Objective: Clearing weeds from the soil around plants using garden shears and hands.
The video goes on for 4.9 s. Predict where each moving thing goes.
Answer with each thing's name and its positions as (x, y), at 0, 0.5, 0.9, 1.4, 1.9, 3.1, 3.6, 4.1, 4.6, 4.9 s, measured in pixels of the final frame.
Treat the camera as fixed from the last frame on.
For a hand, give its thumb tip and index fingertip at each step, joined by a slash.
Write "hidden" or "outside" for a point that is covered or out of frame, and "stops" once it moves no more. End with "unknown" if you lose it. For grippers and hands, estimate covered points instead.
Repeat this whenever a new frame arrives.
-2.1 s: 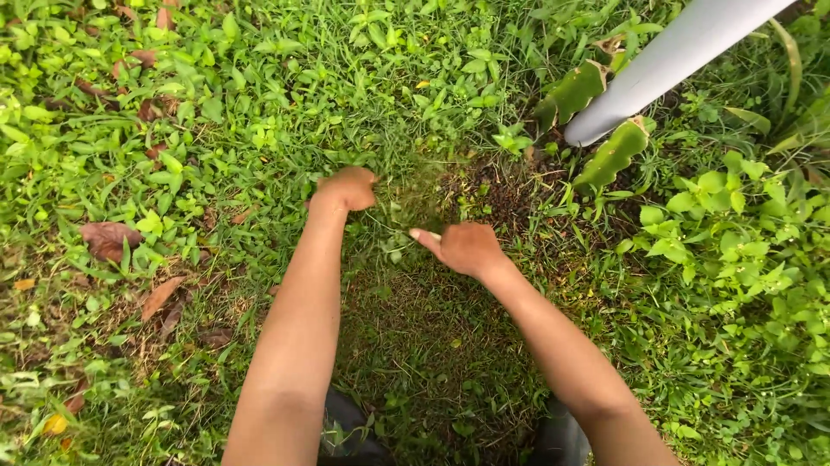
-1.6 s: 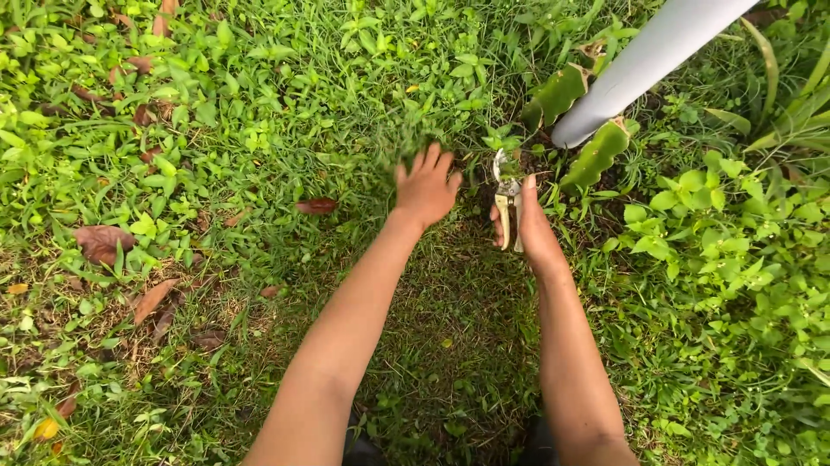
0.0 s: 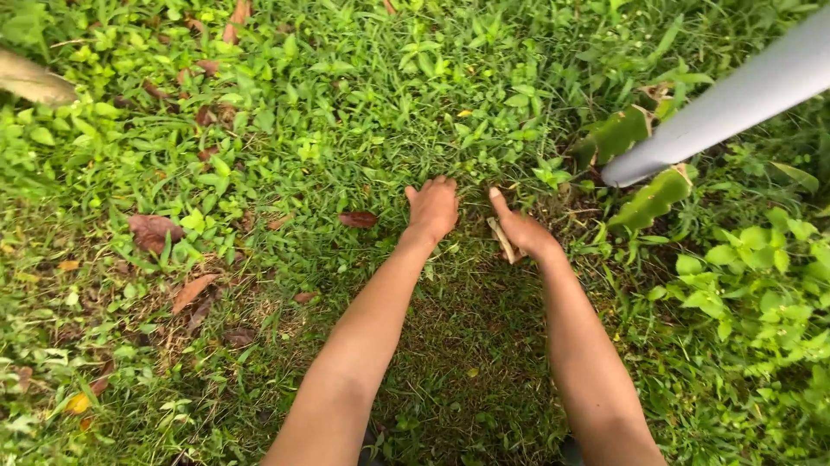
garden shears with cream handles: (499, 233) (487, 219) (474, 205) (519, 241) (539, 245) (492, 281) (482, 253) (465, 255) (445, 267) (470, 282)
left hand: (451, 203)/(452, 193) (437, 216)/(453, 193) (440, 212)/(459, 206) (428, 231)/(443, 217) (498, 227)/(475, 198) (446, 231)/(443, 230) (451, 227)/(442, 228) (443, 227)/(437, 221) (439, 226)/(428, 222) (433, 221)/(426, 217)
right hand: (494, 193)/(499, 242) (483, 182)/(489, 232) (462, 165)/(477, 200) (527, 209)/(520, 257) (564, 228)/(520, 253) (505, 257)/(485, 302) (489, 226)/(480, 268) (472, 228)/(461, 266) (454, 233)/(438, 268) (478, 245)/(460, 292)

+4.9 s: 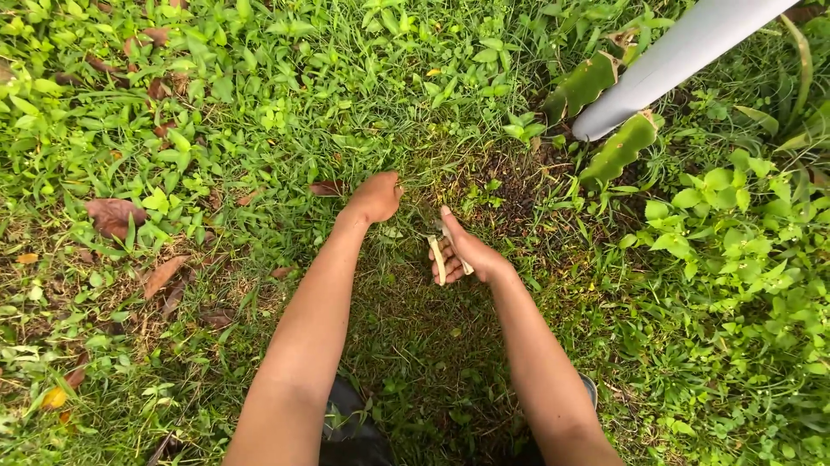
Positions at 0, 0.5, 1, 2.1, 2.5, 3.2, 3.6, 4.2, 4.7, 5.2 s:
garden shears with cream handles: (441, 246) (431, 235) (428, 247) (436, 204) (438, 229) (429, 219) (429, 198) (430, 221) (415, 203) (427, 224)
bunch of cut grass and leafy weeds: hidden hidden hidden (374, 164) (376, 167) (375, 165) (370, 169) (376, 178) (369, 181) (332, 211)
left hand: (401, 190)/(394, 187) (400, 192)/(393, 178) (401, 191)/(394, 175) (384, 202)/(395, 162) (388, 186)/(389, 178) (388, 184)/(390, 175) (379, 188)/(382, 175) (369, 184)/(369, 170) (363, 188)/(363, 178) (318, 206)/(302, 191)
right hand: (445, 209)/(432, 258) (434, 201)/(426, 240) (434, 209)/(416, 265) (429, 169)/(435, 211) (433, 191)/(433, 236) (428, 179)/(423, 224) (422, 164)/(426, 205) (420, 189)/(427, 232) (402, 182)/(419, 227) (420, 212)/(418, 237)

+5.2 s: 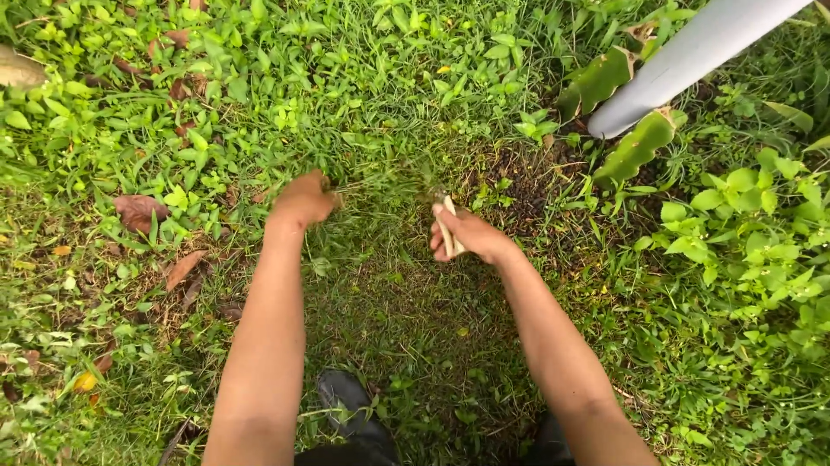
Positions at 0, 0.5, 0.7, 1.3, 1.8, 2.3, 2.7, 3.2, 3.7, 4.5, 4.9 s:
garden shears with cream handles: (445, 219) (454, 229) (462, 225) (447, 233) (431, 235) (471, 204) (453, 217) (456, 241) (436, 242) (443, 229) (420, 241)
bunch of cut grass and leafy weeds: (353, 205) (397, 233) hidden hidden hidden (372, 199) (248, 300) hidden hidden hidden hidden
left hand: (339, 200)/(324, 184) (445, 181)/(442, 181) (457, 209)/(458, 196) (449, 213)/(445, 211) (422, 206)/(424, 207) (406, 246)/(399, 208) (241, 325)/(219, 297) (407, 230)/(399, 218) (405, 219)/(406, 221) (396, 219)/(401, 215) (398, 215)/(399, 215)
right hand: (438, 207)/(435, 232) (450, 231)/(438, 240) (471, 197)/(454, 240) (460, 219)/(451, 249) (434, 239)/(416, 242) (467, 203)/(448, 205) (450, 211)/(438, 224) (458, 223)/(447, 250) (442, 205)/(429, 234) (446, 201)/(443, 242) (426, 208)/(413, 246)

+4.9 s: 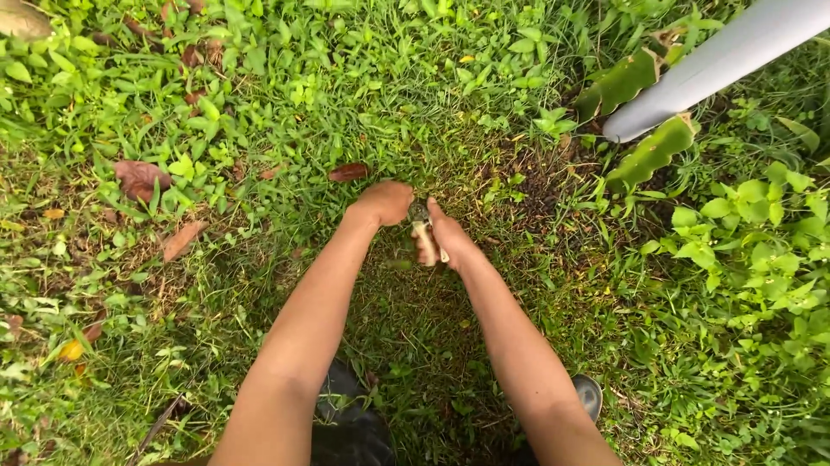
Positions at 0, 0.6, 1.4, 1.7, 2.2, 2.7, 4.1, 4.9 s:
garden shears with cream handles: (423, 230) (449, 221) (426, 206) (418, 192) (417, 191) (417, 198) (425, 178) (431, 179)
left hand: (403, 202)/(403, 202) (396, 170)/(404, 154) (394, 166)/(404, 144) (386, 169)/(398, 150) (388, 167)/(392, 149) (387, 160)/(388, 141) (385, 159)/(392, 140) (378, 159)/(380, 144)
right hand: (432, 198)/(415, 234) (461, 189)/(441, 230) (433, 170)/(418, 217) (426, 154)/(410, 197) (426, 151)/(407, 193) (424, 162)/(406, 207) (427, 133)/(413, 181) (427, 141)/(430, 190)

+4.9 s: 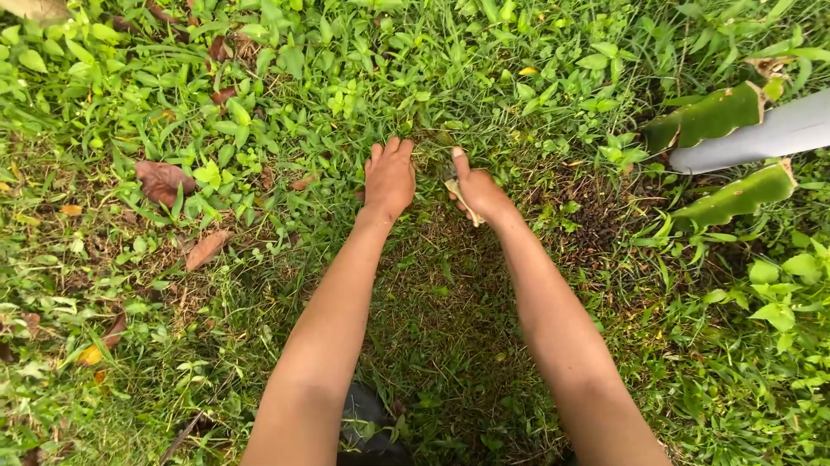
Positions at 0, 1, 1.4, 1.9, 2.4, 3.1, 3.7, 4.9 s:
garden shears with cream handles: (458, 190) (435, 182) (477, 207) (514, 216) (461, 223) (429, 221) (500, 233) (496, 235)
clump of cut grass: (396, 138) (387, 142) (385, 149) (289, 231) hidden hidden hidden hidden
left hand: (406, 167)/(409, 151) (396, 171)/(395, 149) (395, 174)/(385, 150) (275, 245)/(259, 256) (384, 247)/(373, 205) (375, 218)/(356, 200) (491, 214)/(496, 218) (447, 204)/(444, 159)
right hand: (458, 152)/(455, 200) (430, 136)/(432, 185) (476, 174)/(476, 222) (523, 187)/(508, 230) (466, 194)/(455, 235) (412, 230)/(415, 238) (515, 213)/(486, 247) (517, 211)/(486, 247)

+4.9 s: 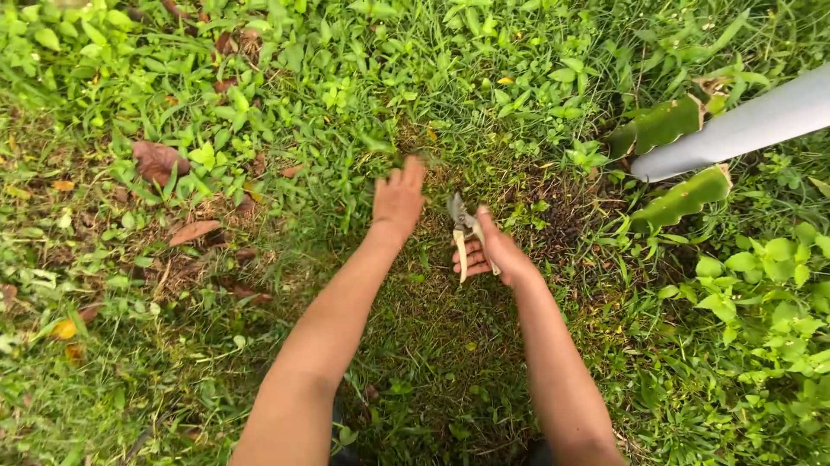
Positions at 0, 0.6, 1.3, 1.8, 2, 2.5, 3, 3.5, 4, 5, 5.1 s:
garden shears with cream handles: (464, 230) (435, 207) (439, 213) (425, 212) (434, 222) (438, 213) (446, 241) (427, 222) (420, 240) (411, 249) (406, 243)
left hand: (420, 200)/(418, 155) (395, 188)/(398, 184) (390, 192)/(393, 186) (377, 188)/(385, 174) (373, 192)/(383, 163) (364, 193)/(366, 191) (387, 212)/(384, 211) (379, 204)/(383, 205) (386, 219)/(385, 222) (375, 207)/(377, 207) (371, 208)/(376, 207)
right hand: (484, 208)/(455, 243) (439, 179)/(433, 217) (446, 185)/(436, 223) (425, 187)/(430, 229) (440, 186)/(427, 230) (444, 189)/(439, 232) (457, 212)/(442, 253) (429, 193)/(429, 232) (428, 212)/(412, 254) (419, 215)/(402, 259) (411, 207)/(396, 248)

